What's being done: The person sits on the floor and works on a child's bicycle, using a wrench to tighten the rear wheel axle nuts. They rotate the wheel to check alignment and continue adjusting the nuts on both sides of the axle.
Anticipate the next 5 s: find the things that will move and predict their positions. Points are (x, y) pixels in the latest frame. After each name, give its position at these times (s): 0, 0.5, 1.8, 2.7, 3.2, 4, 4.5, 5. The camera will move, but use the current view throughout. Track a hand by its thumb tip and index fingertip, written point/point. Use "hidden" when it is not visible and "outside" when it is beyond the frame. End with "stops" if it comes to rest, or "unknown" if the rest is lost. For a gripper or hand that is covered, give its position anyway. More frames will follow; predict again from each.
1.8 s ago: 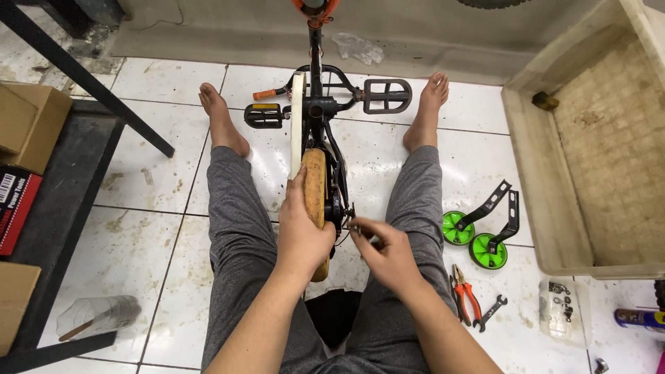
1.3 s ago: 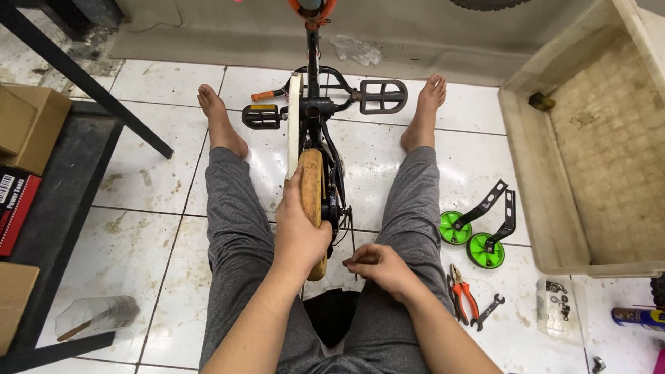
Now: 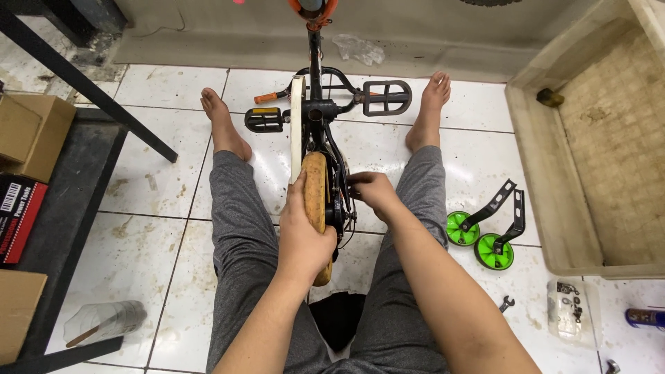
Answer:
black open-end wrench: (350, 191) (359, 186) (358, 255) (363, 225) (368, 232) (371, 232) (368, 232) (364, 235)
right hand: (355, 190)/(350, 178) (356, 184)/(360, 177) (367, 269)/(347, 258) (364, 229)/(355, 227) (355, 213)/(356, 221) (355, 213)/(354, 217) (351, 217)/(351, 209) (366, 212)/(366, 207)

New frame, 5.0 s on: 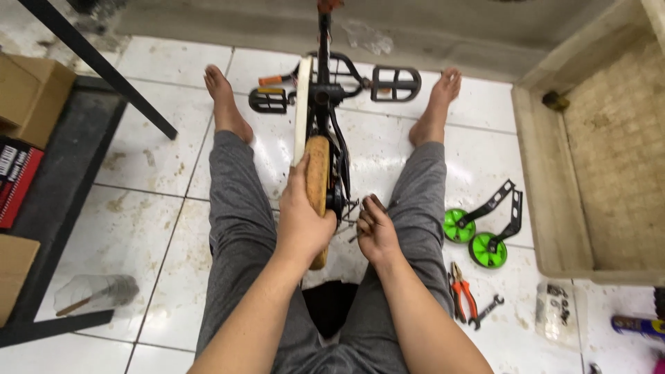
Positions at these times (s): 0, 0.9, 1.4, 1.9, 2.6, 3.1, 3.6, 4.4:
small child's bicycle with yellow tire: (321, 123) (320, 121) (319, 126) (324, 129) (340, 127) (338, 131) (336, 131) (338, 125)
black open-end wrench: (367, 220) (378, 225) (419, 246) (480, 283) (451, 248) hidden hidden hidden
left hand: (327, 211)/(303, 152) (329, 207)/(306, 149) (327, 206)/(303, 149) (322, 211)/(302, 148) (326, 198)/(307, 142) (333, 200)/(314, 146) (333, 201)/(315, 145) (336, 207)/(316, 149)
right hand: (369, 198)/(369, 193) (384, 202)/(376, 203) (424, 214)/(417, 214) (523, 278)/(506, 267) (418, 85)/(420, 75) (463, 101)/(457, 98) (460, 96)/(450, 92) (436, 90)/(445, 81)

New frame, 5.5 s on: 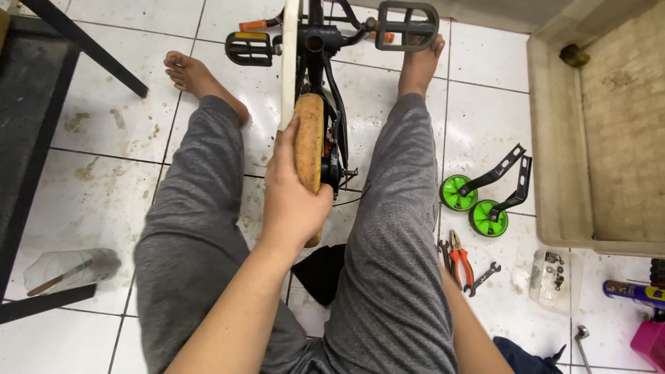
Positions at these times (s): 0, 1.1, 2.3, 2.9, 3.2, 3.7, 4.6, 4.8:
small child's bicycle with yellow tire: (313, 81) (303, 79) (300, 86) (311, 85) (312, 87) (311, 90) (298, 85) (299, 83)
black open-end wrench: hidden (377, 192) (373, 179) (252, 243) (239, 252) (188, 258) (195, 244) (183, 243)
left hand: (323, 184)/(291, 112) (314, 193)/(286, 121) (280, 193)/(270, 168) (295, 171)/(297, 163) (299, 170)/(301, 166) (258, 195)/(280, 190) (280, 199)/(282, 189) (276, 197)/(282, 187)
right hand: (412, 34)/(414, 37) (369, 185)/(373, 187) (388, 157)/(392, 140) (337, 176)/(328, 151) (331, 193)/(320, 164) (265, 232)/(273, 198) (277, 148)/(285, 107) (278, 150)/(284, 107)

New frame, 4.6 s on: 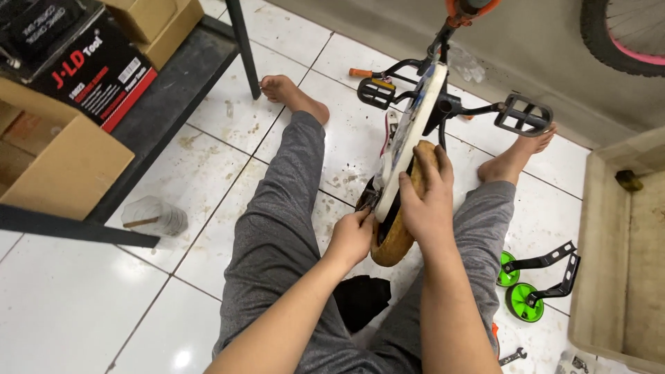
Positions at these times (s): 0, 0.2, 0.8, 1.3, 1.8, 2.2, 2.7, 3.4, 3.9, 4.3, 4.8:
right hand: (403, 172)/(415, 147) (401, 175)/(413, 147) (406, 184)/(411, 150) (404, 182)/(409, 152) (401, 184)/(407, 154) stops

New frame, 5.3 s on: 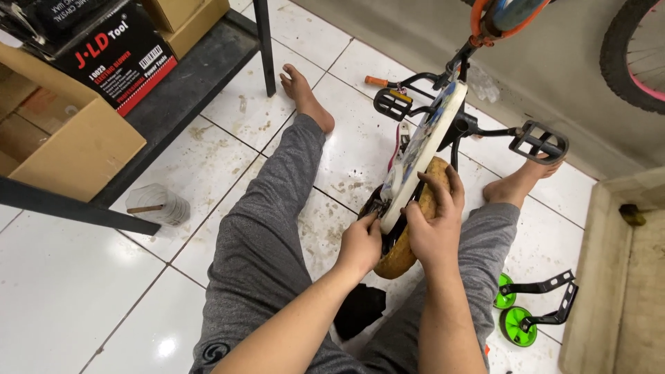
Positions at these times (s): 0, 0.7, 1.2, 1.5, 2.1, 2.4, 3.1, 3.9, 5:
left hand: (378, 221)/(375, 214) (377, 221)/(375, 213) (377, 219)/(376, 213) (378, 220)/(375, 215) (377, 225)/(372, 217) (379, 223)/(383, 216) (393, 248)/(398, 206) (390, 223)/(395, 211) (415, 176)/(410, 168)
right hand: (412, 205)/(419, 173) (410, 206)/(417, 173) (410, 206)/(418, 172) (409, 205)/(416, 172) (408, 206)/(414, 173) (408, 208)/(413, 174) (412, 207)/(418, 174) (409, 217)/(447, 171) (405, 218)/(444, 173)

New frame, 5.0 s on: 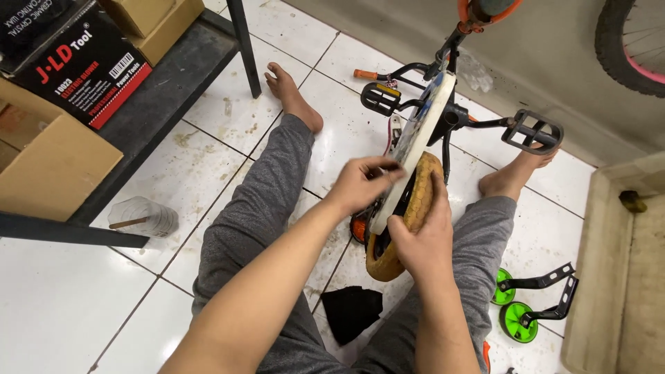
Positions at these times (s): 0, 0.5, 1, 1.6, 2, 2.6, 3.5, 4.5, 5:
left hand: (404, 175)/(399, 166) (364, 244)/(378, 223) (366, 227)/(363, 218) (365, 223)/(366, 215) (368, 212)/(370, 204) (367, 214)/(372, 204) (365, 215)/(372, 205) stops

